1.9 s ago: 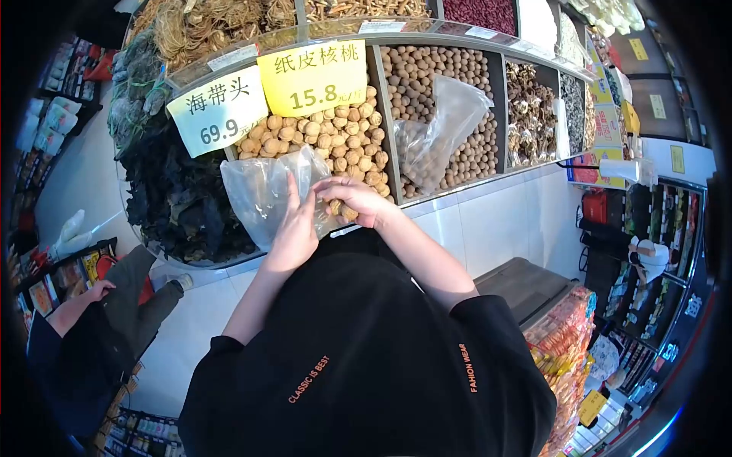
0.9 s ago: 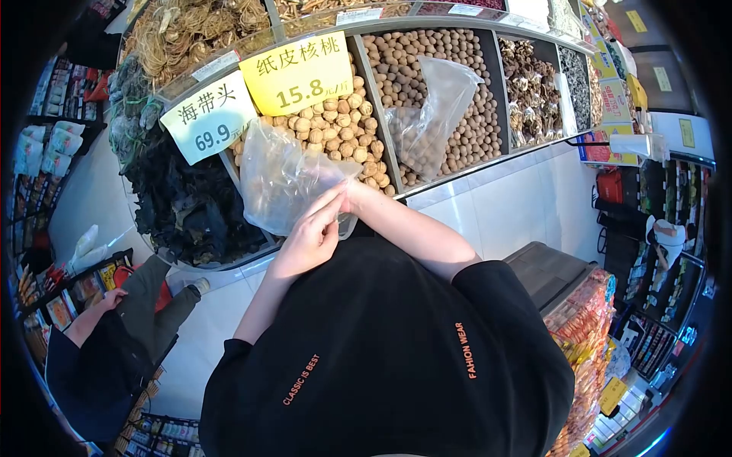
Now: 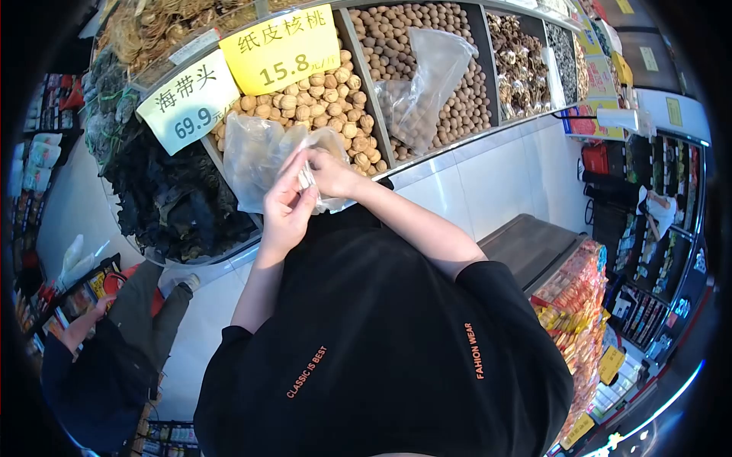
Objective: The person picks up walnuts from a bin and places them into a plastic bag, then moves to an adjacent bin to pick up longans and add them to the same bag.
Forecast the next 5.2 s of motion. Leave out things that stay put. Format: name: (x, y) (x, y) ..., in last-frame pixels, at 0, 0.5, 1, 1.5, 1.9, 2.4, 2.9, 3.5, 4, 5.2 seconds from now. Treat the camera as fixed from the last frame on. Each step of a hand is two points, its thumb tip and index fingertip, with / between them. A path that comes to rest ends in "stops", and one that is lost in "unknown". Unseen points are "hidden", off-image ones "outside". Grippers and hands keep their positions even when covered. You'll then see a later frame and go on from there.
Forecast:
clear plastic bag for walnuts: (272, 160) (296, 162) (309, 180) (321, 185) (315, 178) (314, 178) (298, 179) (291, 178) (264, 166) (267, 162)
left hand: (314, 189)/(306, 150) (303, 180)/(292, 149) (313, 208)/(306, 191) (344, 192)/(330, 187) (339, 191)/(329, 193) (334, 190)/(329, 195) (331, 198)/(325, 191) (335, 206)/(325, 196) (276, 183)/(268, 175) (261, 191)/(255, 166)
right hand: (298, 169)/(298, 163) (340, 176)/(332, 168) (407, 243)/(398, 235) (435, 259)/(429, 259) (438, 246)/(435, 248) (435, 245)/(437, 253) (446, 237)/(443, 242) (375, 190)/(374, 167) (340, 175)/(344, 143) (332, 172)/(333, 150)

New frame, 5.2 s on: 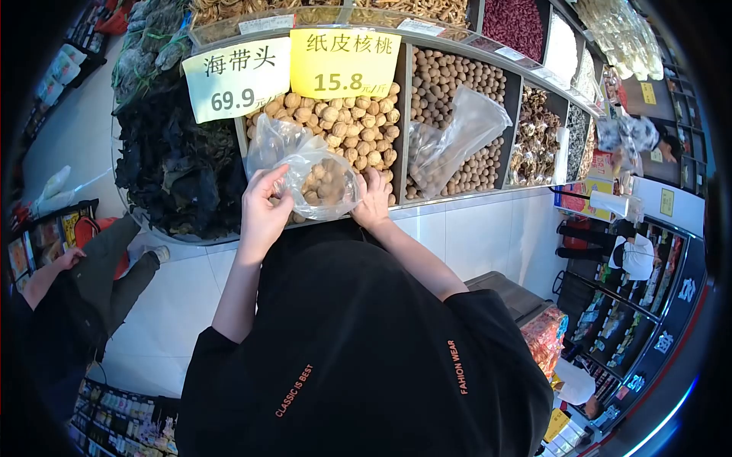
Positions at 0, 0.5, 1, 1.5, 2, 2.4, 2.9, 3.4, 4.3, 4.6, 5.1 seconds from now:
clear plastic bag for walnuts: (301, 167) (299, 171) (304, 174) (314, 179) (327, 179) (325, 175) (317, 174) (315, 175) (294, 176) (298, 182) (297, 183)
handful of walnuts: hidden hidden hidden hidden (395, 173) (400, 192) (359, 212) hidden hidden hidden hidden
left hand: (286, 193)/(288, 167) (289, 201)/(295, 173) (300, 213)/(316, 186) (312, 217)/(324, 188) (334, 219)/(335, 183) (342, 217)/(344, 180) (347, 224)/(348, 182) (354, 223)/(371, 179) (296, 203)/(288, 160) (279, 206)/(264, 166) (273, 206)/(258, 166)
right hand: (347, 193)/(355, 172) (350, 196)/(350, 173) (354, 200)/(348, 185) (356, 198)/(352, 184) (388, 158)/(395, 150) (409, 171)/(394, 166) (352, 185)/(337, 186) (294, 179)/(289, 186) (313, 195)/(307, 187) (379, 197)/(384, 178) (350, 194)/(372, 164)

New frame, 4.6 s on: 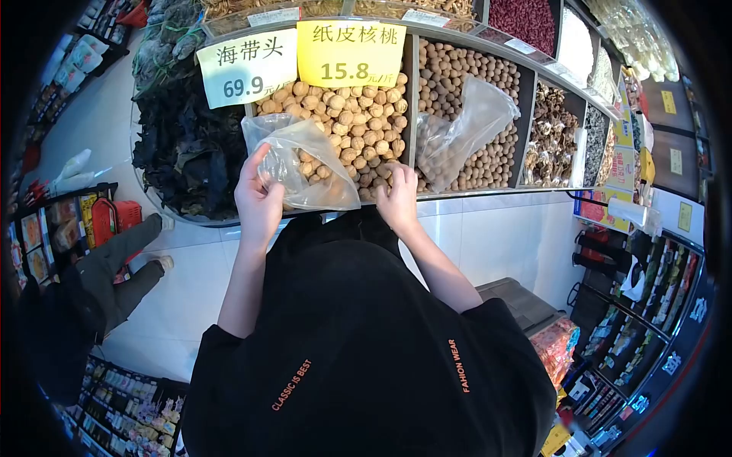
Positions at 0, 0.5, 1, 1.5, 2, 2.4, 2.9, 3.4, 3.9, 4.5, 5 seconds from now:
clear plastic bag for walnuts: (297, 162) (296, 163) (298, 163) (304, 164) (302, 163) (304, 164) (305, 163) (307, 161) (309, 160) (326, 162) (316, 167)
handful of walnuts: hidden hidden hidden hidden hidden hidden hidden hidden hidden (410, 169) (356, 194)
left hand: (278, 185)/(265, 146) (272, 184)/(260, 146) (277, 186)/(269, 146) (287, 183)/(278, 143) (285, 182)/(278, 143) (285, 187)/(280, 148) (293, 189)/(295, 150) (292, 187)/(291, 149) (304, 185)/(297, 148) (329, 197)/(318, 160) (354, 219)/(343, 194)
right hand: (383, 185)/(388, 165) (355, 182)/(378, 153) (352, 182)/(375, 145) (358, 174)/(371, 149) (355, 170)/(374, 155) (362, 168)/(376, 153) (360, 171)/(374, 153) (369, 167)/(372, 156) (371, 166)/(372, 151) (397, 170)/(400, 156) (336, 190)/(330, 177)

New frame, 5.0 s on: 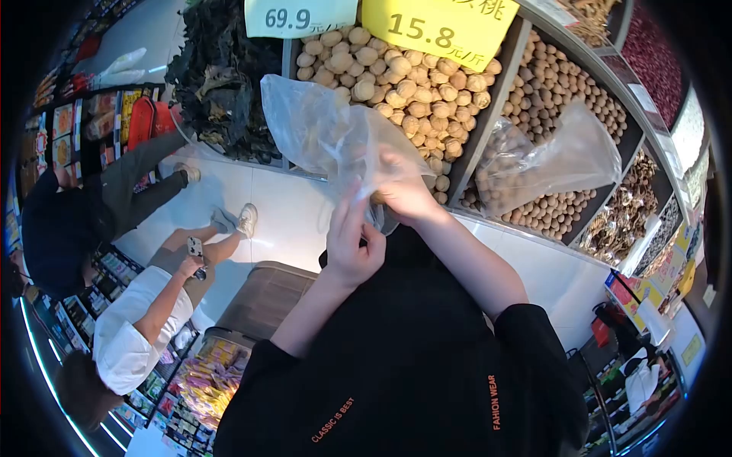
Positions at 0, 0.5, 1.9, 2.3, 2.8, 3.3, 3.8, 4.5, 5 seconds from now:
left hand: (365, 222)/(357, 190) (374, 233)/(361, 212) (329, 191)/(304, 153) (345, 199)/(322, 154) (340, 193)/(319, 148) (342, 184)/(326, 138) (318, 176)/(299, 130) (315, 171)/(301, 124) (314, 161)/(305, 112)
right hand: (357, 177)/(356, 158) (324, 146)/(330, 125) (416, 183)/(416, 158) (413, 184)/(412, 160) (408, 179)/(413, 156) (400, 185)/(410, 156) (402, 185)/(412, 158) (399, 186)/(411, 162) (399, 190)/(404, 181)

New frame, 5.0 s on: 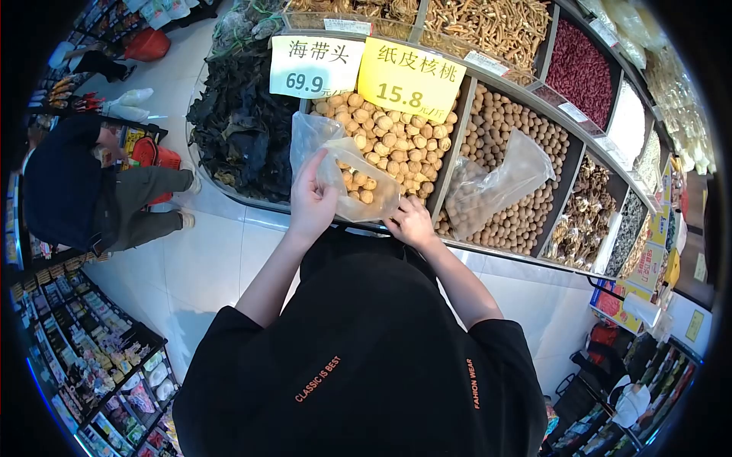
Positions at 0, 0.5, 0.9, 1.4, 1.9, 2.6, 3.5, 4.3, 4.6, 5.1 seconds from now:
clear plastic bag for walnuts: (342, 168) (341, 172) (342, 174) (344, 174) (344, 173) (334, 164) (328, 154) (319, 147) (307, 164) (354, 153)
left hand: (329, 186)/(324, 150) (336, 198)/(326, 162) (340, 205)/(330, 169) (345, 205)/(336, 168) (348, 199)/(339, 163) (377, 209)/(392, 167) (329, 180)/(330, 133) (263, 167)/(250, 112) (251, 188)/(243, 118) (317, 182)/(321, 125)
right hand: (387, 219)/(390, 212) (395, 221)/(394, 216) (401, 227)/(400, 217) (402, 222)/(403, 218) (403, 222)/(401, 213) (427, 193)/(409, 184) (340, 177)/(344, 167) (367, 129)/(363, 161) (313, 140)/(306, 173) (414, 127)/(394, 134)

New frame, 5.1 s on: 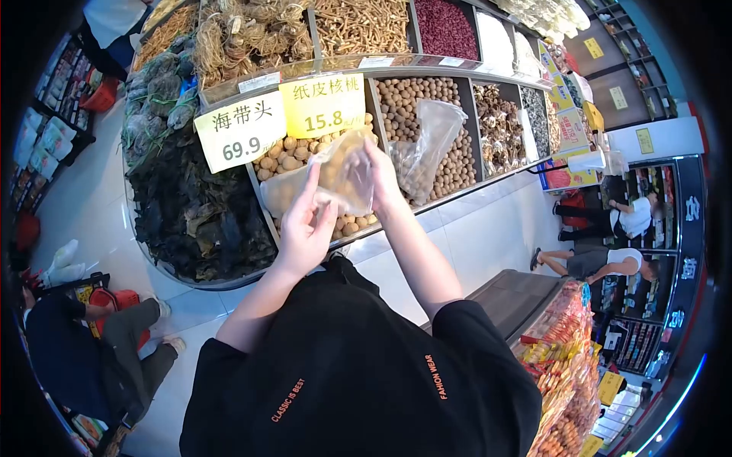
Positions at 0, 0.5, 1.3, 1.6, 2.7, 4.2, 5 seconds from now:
clear plastic bag of longans: (428, 149) (428, 149) (428, 149) (428, 149) (446, 136) (474, 159) (475, 149)
left hand: (335, 208)/(314, 165) (326, 239)/(323, 215) (379, 253)/(379, 240) (423, 230)/(414, 212) (454, 143)/(451, 147) (474, 166)/(465, 159) (489, 158)/(474, 151)
right hand: (368, 136)/(356, 149) (395, 161)/(377, 155) (397, 229)/(392, 225) (438, 229)/(431, 225) (471, 193)/(465, 177) (467, 135)/(460, 138) (462, 125)/(452, 132)

